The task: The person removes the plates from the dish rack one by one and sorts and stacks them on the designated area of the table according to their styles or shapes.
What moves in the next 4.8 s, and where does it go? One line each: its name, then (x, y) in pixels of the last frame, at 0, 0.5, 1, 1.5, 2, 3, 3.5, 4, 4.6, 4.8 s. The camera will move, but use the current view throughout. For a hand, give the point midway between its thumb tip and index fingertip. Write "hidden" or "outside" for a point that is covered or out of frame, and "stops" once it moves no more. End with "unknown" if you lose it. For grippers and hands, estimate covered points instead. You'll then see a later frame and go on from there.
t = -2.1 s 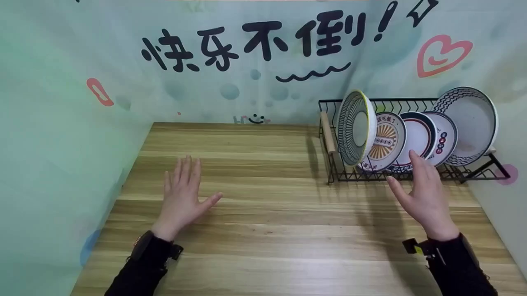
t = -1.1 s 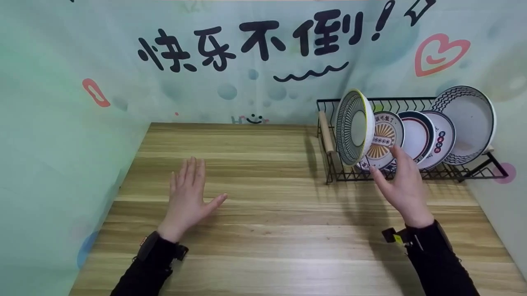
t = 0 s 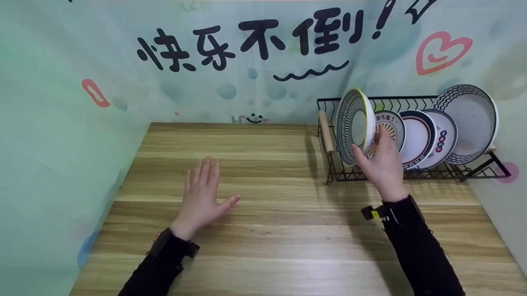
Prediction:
yellow-rimmed striped plate: (356, 126) (355, 126) (355, 126) (355, 126) (355, 126) (365, 122) (367, 118) (361, 118) (342, 128) (338, 130)
left hand: (227, 172) (234, 172) (245, 173) (259, 175) (267, 174) (284, 167) (288, 162) (286, 152) (281, 145) (281, 144)
right hand: (366, 131) (362, 123) (367, 126) (367, 129) (369, 130) (387, 124) (394, 124) (390, 124) (374, 131) (369, 133)

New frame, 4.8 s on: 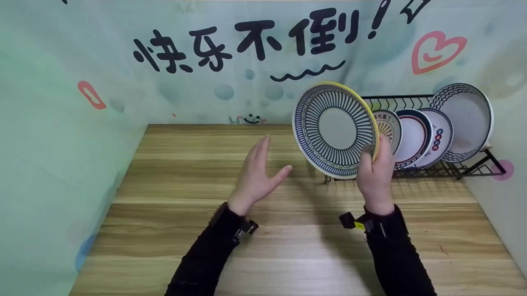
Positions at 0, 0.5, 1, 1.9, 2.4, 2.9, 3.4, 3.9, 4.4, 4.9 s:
yellow-rimmed striped plate: (335, 130) (327, 136) (319, 143) (310, 152) (305, 156) (300, 159) (289, 161) (277, 162) (263, 161) (250, 161)
left hand: (278, 145) (277, 143) (272, 141) (269, 146) (265, 153) (260, 156) (249, 157) (239, 158) (227, 161) (215, 163)
right hand: (366, 132) (358, 136) (350, 141) (343, 143) (337, 143) (333, 144) (332, 147) (338, 151) (347, 153) (356, 155)

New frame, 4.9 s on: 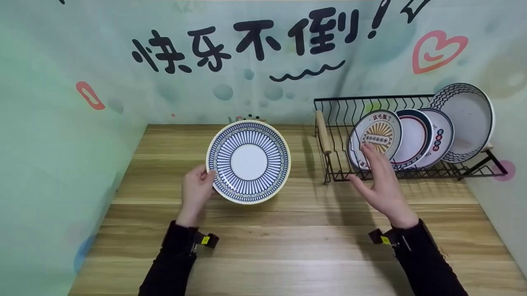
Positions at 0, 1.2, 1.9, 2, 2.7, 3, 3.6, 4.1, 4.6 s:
yellow-rimmed striped plate: (249, 162) (222, 160) (212, 159) (211, 159) (205, 160) stops
left hand: (214, 164) (192, 165) (185, 168) (184, 168) (179, 170) (177, 169) stops
right hand: (355, 155) (380, 156) (398, 154) (399, 153) (411, 150) (418, 147) (426, 139) (440, 132) (448, 130)

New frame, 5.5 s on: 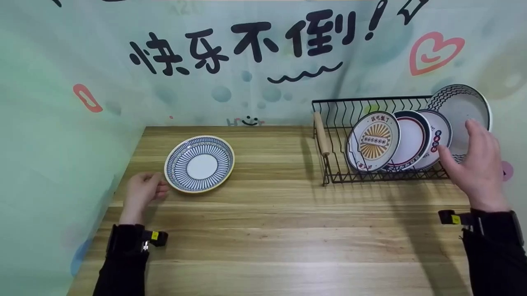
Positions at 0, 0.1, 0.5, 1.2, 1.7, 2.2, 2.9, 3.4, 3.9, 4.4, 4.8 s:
left hand: (158, 169) (158, 169) (159, 167) (163, 165) (168, 166) (172, 167) (177, 167) (183, 168) (194, 167) (208, 168) (219, 168)
right hand: (454, 128) (455, 128) (461, 126) (471, 122) (478, 124) (481, 127) stops

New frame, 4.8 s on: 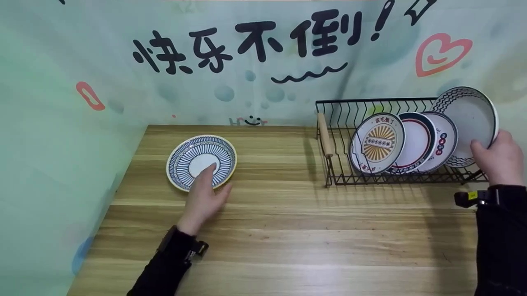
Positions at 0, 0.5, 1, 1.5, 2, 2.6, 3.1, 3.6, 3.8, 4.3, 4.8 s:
white plate with black wavy border: (464, 127) (463, 127) (463, 127) (466, 128) (478, 126) (493, 117) (486, 110) (477, 103) (474, 99) (444, 104) (415, 110)
left hand: (222, 168) (231, 169) (235, 170) (241, 169) (249, 168) (255, 167) (255, 167) (257, 162) (259, 160) (263, 156) (267, 155)
right hand: (483, 133) (488, 137) (490, 139) (495, 140) (513, 136) outside unknown

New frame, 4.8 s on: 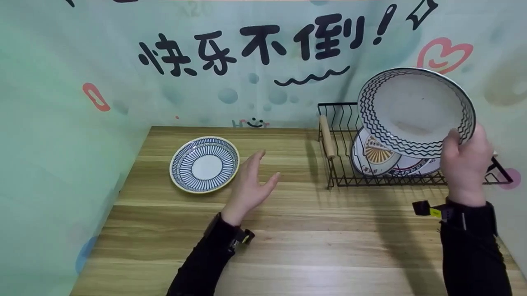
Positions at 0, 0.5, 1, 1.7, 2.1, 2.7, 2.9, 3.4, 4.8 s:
white plate with black wavy border: (417, 113) (394, 121) (367, 130) (336, 146) (328, 153) (320, 158) (321, 159) (316, 161) (282, 151)
left hand: (270, 156) (275, 156) (281, 155) (284, 151) (284, 151) (280, 153) (279, 155) (275, 155) (245, 146)
right hand: (456, 117) (429, 125) (398, 134) (367, 148) (359, 154) (352, 157) (352, 157) (348, 158) (368, 146)

